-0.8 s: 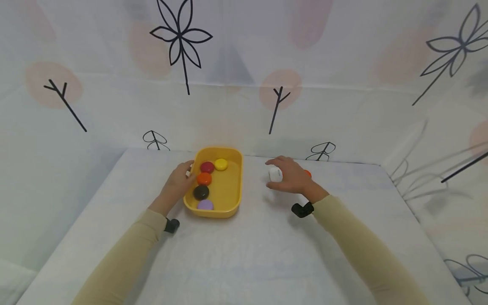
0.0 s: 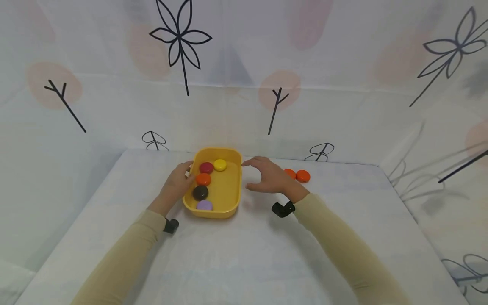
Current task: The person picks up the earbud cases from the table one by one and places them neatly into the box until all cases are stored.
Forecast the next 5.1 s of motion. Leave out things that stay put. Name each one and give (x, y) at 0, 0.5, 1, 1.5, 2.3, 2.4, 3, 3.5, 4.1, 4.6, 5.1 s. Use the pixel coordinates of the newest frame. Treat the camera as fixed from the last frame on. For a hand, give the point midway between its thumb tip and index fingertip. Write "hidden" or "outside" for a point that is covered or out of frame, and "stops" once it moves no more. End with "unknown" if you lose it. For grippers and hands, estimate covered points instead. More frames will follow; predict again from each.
purple round earbud case: (204, 206) (204, 206) (204, 206) (204, 206) (204, 206) (204, 206) (203, 205) (202, 204) (205, 200) (213, 194) (220, 189)
right hand: (251, 176) (237, 181) (222, 192) (213, 203) (209, 209) (210, 209) (209, 209) (208, 207) (210, 202) (217, 196) (224, 190)

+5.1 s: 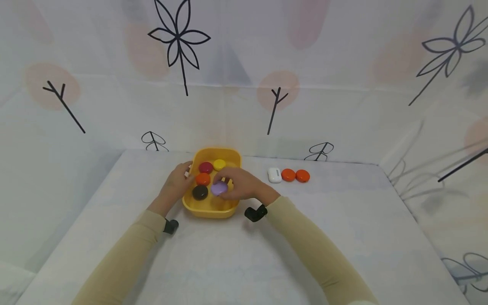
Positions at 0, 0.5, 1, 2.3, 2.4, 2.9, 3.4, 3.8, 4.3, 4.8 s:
purple round earbud case: (220, 189) (227, 183) (234, 178) (258, 166) (261, 165) (281, 161) (294, 162) (303, 164) (315, 168) (316, 173)
right hand: (224, 190) (231, 185) (238, 179) (263, 167) (266, 166) (287, 163) (298, 164) (308, 166) (320, 171) (323, 175)

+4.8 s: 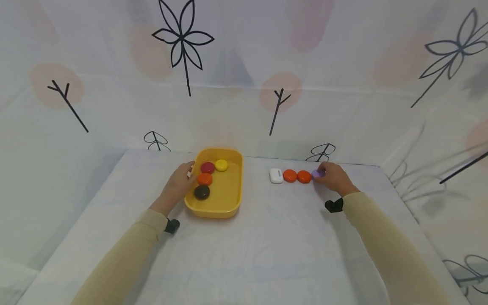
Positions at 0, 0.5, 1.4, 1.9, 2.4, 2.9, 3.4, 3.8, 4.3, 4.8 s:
right hand: (324, 176) (324, 177) (318, 172) (306, 169) (288, 167) (273, 167) (255, 170) (243, 173) (229, 177) (220, 181)

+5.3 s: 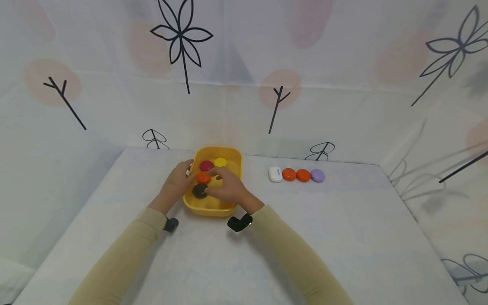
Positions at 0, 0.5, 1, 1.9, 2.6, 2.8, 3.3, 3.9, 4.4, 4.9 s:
black round earbud case: (201, 191) (201, 191) (200, 189) (201, 190) (200, 190) (201, 191) (202, 188) (203, 182) (208, 170) (216, 169)
right hand: (213, 183) (207, 186) (204, 189) (205, 192) (205, 192) (206, 193) (207, 191) (208, 184) (212, 171) (220, 170)

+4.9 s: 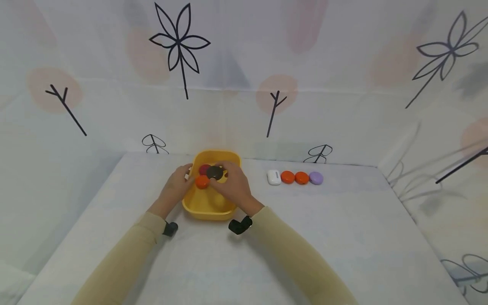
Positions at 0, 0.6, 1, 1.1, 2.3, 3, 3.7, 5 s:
black round earbud case: (215, 172) (234, 174) (249, 176) (251, 176) (275, 190) stops
right hand: (219, 174) (240, 174) (254, 177) (256, 177) (280, 191) (282, 191) (281, 185) (258, 167)

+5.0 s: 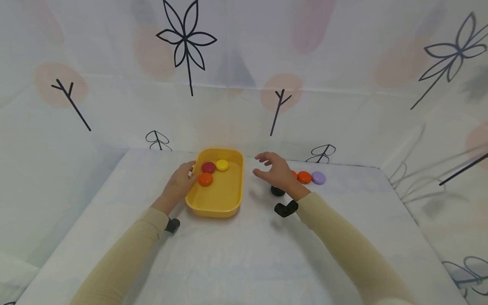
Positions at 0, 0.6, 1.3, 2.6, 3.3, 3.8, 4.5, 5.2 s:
right hand: (261, 166) (242, 163) (218, 165) (213, 175) (210, 178) stops

